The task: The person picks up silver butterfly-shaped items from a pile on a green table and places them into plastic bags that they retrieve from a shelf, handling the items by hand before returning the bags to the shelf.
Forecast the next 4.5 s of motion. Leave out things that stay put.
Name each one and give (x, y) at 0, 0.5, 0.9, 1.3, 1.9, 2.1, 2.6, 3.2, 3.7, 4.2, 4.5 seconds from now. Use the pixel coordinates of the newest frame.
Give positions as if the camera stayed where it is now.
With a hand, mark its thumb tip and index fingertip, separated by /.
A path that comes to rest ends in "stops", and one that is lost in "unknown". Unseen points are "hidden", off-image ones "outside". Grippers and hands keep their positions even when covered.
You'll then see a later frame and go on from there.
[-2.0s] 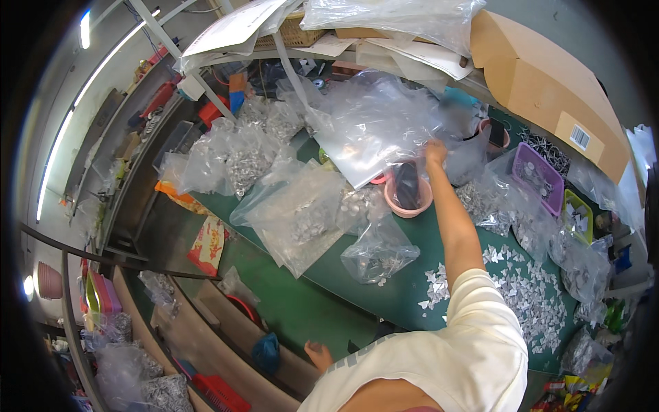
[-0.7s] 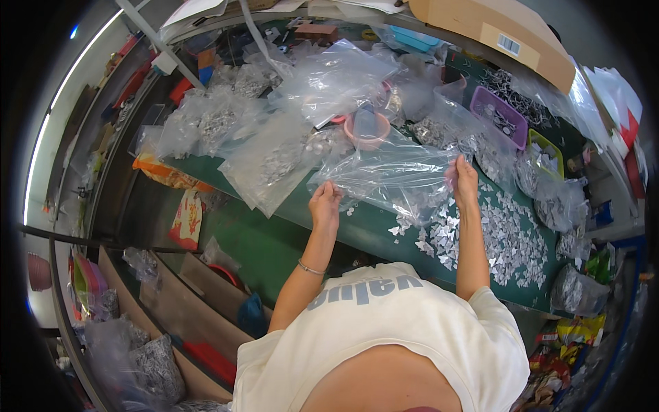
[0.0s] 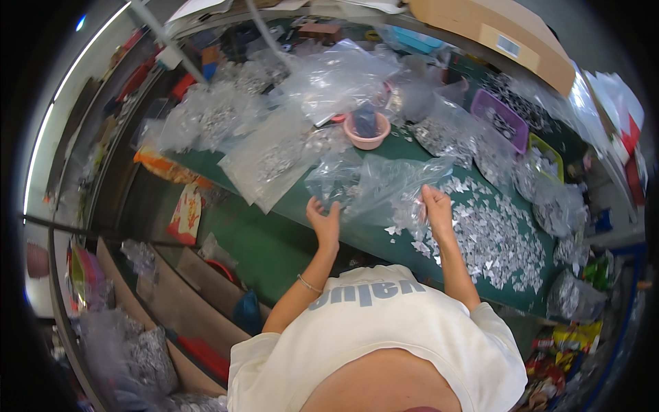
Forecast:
medium clear plastic bag: (391, 191) (307, 221) (292, 245) (280, 235) (293, 228) (277, 240) (290, 253) (293, 282) (293, 265) (359, 225) (373, 221)
large clear plastic bag: (273, 157) (273, 157) (273, 157) (273, 157) (273, 157) (273, 157) (273, 157) (272, 145) (265, 104) (439, 192) (441, 235)
left hand: (342, 202)/(325, 195) (313, 249)/(305, 241) (301, 252)/(291, 248) (300, 251)/(292, 248) (276, 252)/(279, 247) (247, 264)/(248, 259) (258, 273)/(262, 278) (271, 301)/(274, 307) (269, 280)/(262, 275) (332, 215)/(329, 226) (366, 203)/(360, 220)
right hand: (423, 187)/(418, 204) (308, 226)/(332, 242) (282, 231)/(309, 245) (287, 235)/(305, 247) (302, 238)/(294, 228) (311, 242)/(306, 235) (283, 152)/(296, 118) (254, 145)/(255, 137) (281, 62)/(282, 62) (461, 147)/(454, 140) (451, 225)/(462, 200)

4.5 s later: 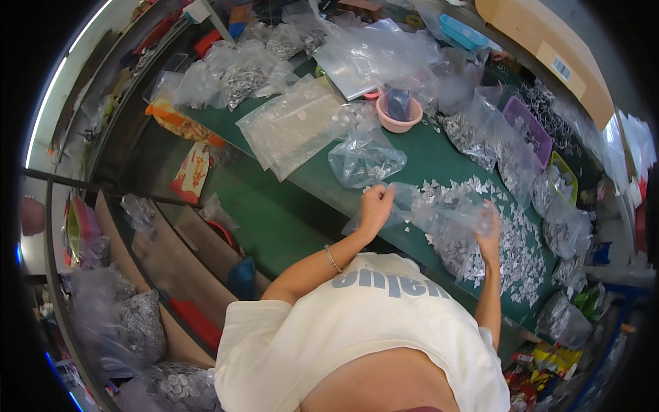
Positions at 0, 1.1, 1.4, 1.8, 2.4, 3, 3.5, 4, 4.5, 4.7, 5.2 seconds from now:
medium clear plastic bag: (396, 206) (416, 201) (428, 175) (452, 193) (441, 199) (438, 198) (415, 187) (415, 190) (411, 181) (411, 175) (410, 163)
large clear plastic bag: (456, 232) (453, 230) (446, 236) (444, 235) (449, 240) (449, 235) (434, 225) (438, 227) (446, 212) (450, 203) (457, 177)
left hand: (392, 186)/(383, 203) (442, 208)/(446, 202) (448, 222)/(450, 218) (428, 219)/(427, 216) (435, 247)/(438, 246) (439, 236)/(441, 235) (418, 211)/(420, 212) (424, 237)/(408, 237) (434, 227)/(435, 222) (435, 211)/(436, 208) (437, 170)/(437, 170)
right hand: (471, 224)/(485, 202) (443, 215)/(442, 204) (446, 207)/(443, 202) (463, 213)/(459, 206) (437, 215)/(450, 196) (459, 235)/(461, 241) (449, 214)/(450, 223) (448, 240)/(456, 221) (462, 209)/(459, 214) (469, 195)/(465, 203) (482, 178)/(479, 190)

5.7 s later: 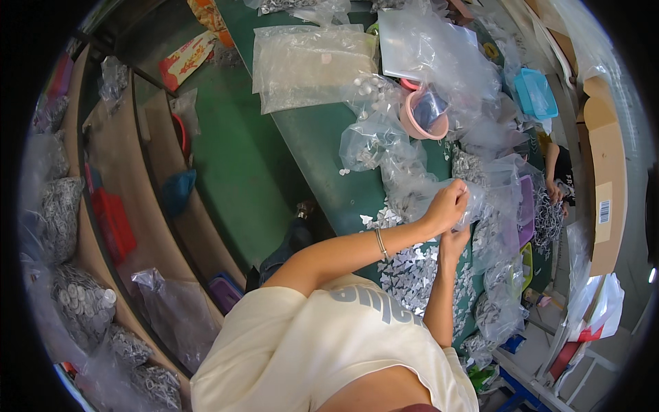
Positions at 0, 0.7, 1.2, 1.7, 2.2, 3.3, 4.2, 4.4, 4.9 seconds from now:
medium clear plastic bag: (406, 177) (408, 177) (412, 173) (406, 178) hidden (409, 202) (407, 197) (399, 193) (399, 193)
large clear plastic bag: (441, 201) (460, 190) (474, 187) (500, 229) (441, 191) (439, 53) stops
left hand: (465, 196)/(464, 191) (401, 199)/(403, 205) (412, 197)/(409, 205) (405, 205)/(403, 212) (427, 182)/(431, 178) (391, 54)/(396, 35) (370, 206)/(362, 179) (360, 204)/(349, 186) (358, 209)/(350, 194)
right hand: (443, 216)/(455, 207) (482, 199)/(478, 197) (520, 203)/(515, 202) (544, 264)/(539, 261) (441, 257)/(443, 249) (417, 158)/(424, 143) (521, 240)/(522, 238) (529, 221)/(529, 225) (535, 230)/(536, 231)

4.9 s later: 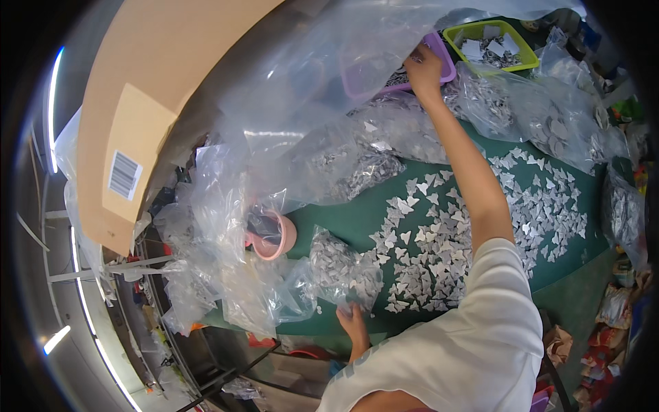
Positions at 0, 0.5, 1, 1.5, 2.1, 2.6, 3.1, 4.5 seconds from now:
medium clear plastic bag: (343, 271) (345, 270) (346, 271) (342, 271) (346, 275) (326, 264) (316, 314) (319, 386)
small flat silver piece: hidden (441, 119) (422, 99) hidden hidden hidden hidden hidden
left hand: (355, 305)/(344, 302) (356, 300)/(347, 296) (357, 302)/(353, 300) (354, 306)/(365, 308) (359, 307)/(375, 312) (322, 287)/(342, 293) (290, 332)/(317, 335) (340, 386)/(312, 387)
right hand: (399, 51)/(402, 47) (438, 128)/(437, 114) (410, 102)/(409, 102) (369, 28)/(368, 32) (388, 81)/(390, 71) (346, 249)/(356, 226) (327, 288)/(319, 287) (295, 395)/(304, 393)

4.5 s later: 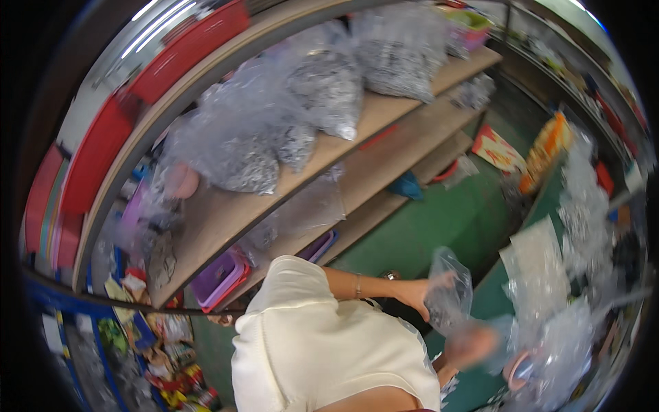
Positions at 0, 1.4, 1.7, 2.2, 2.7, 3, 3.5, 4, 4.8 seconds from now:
medium clear plastic bag: (449, 294) (202, 194) (208, 183) hidden hidden hidden hidden hidden hidden
clear plastic bag with a few silver pieces: (500, 333) (500, 333) (500, 333) (500, 333) (500, 333) (500, 333) (509, 330) (536, 340) (539, 343)
left hand: (430, 318)/(454, 282) (193, 193)/(199, 189) (214, 188)/(209, 188) (380, 155)/(387, 143) (453, 291)/(471, 280) (464, 311)/(480, 289) (511, 311)/(506, 310) (557, 315)/(553, 316) (541, 348)/(560, 346)
right hand: (477, 331)/(469, 340) (376, 174)/(370, 169) (378, 177)/(373, 174) (439, 243)/(436, 239) (456, 369)/(457, 374) (464, 374)/(470, 384) (503, 356)/(502, 357) (542, 362)/(543, 360) (551, 352)/(557, 350)

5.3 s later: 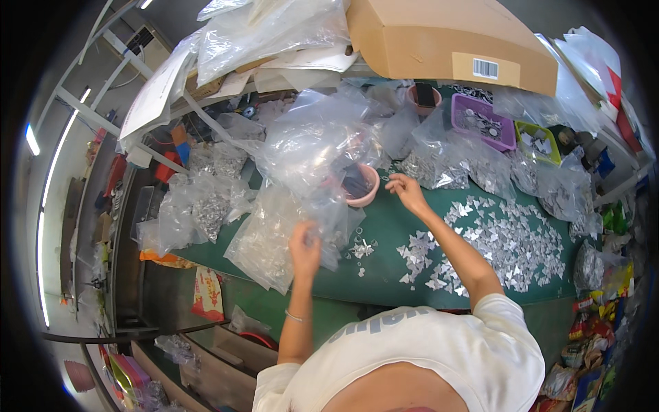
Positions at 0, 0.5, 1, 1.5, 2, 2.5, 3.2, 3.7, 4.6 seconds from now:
clear plastic bag with a few silver pieces: (329, 221) (336, 240) (336, 240) (336, 240) (336, 240) (336, 240) (336, 240) (347, 224) (392, 221)
small clear zip bag: hidden (395, 120) (399, 132) (436, 274) (410, 266) (408, 281) (398, 280) (368, 327) (360, 306)
left hand: (313, 237)/(311, 225) (335, 279)/(297, 263) (333, 277)/(303, 267) (409, 266)/(407, 253) (404, 273)/(405, 274) (383, 281)/(374, 277) (383, 306)/(382, 303) (361, 345)/(357, 341) (347, 322)/(341, 315)
right hand: (393, 185)/(386, 177) (379, 132)/(379, 119) (425, 145)/(418, 149) (462, 255)/(458, 262) (446, 247)/(454, 227) (436, 275)/(435, 276) (398, 310)/(408, 309) (345, 260)/(351, 214) (394, 202)/(391, 187)

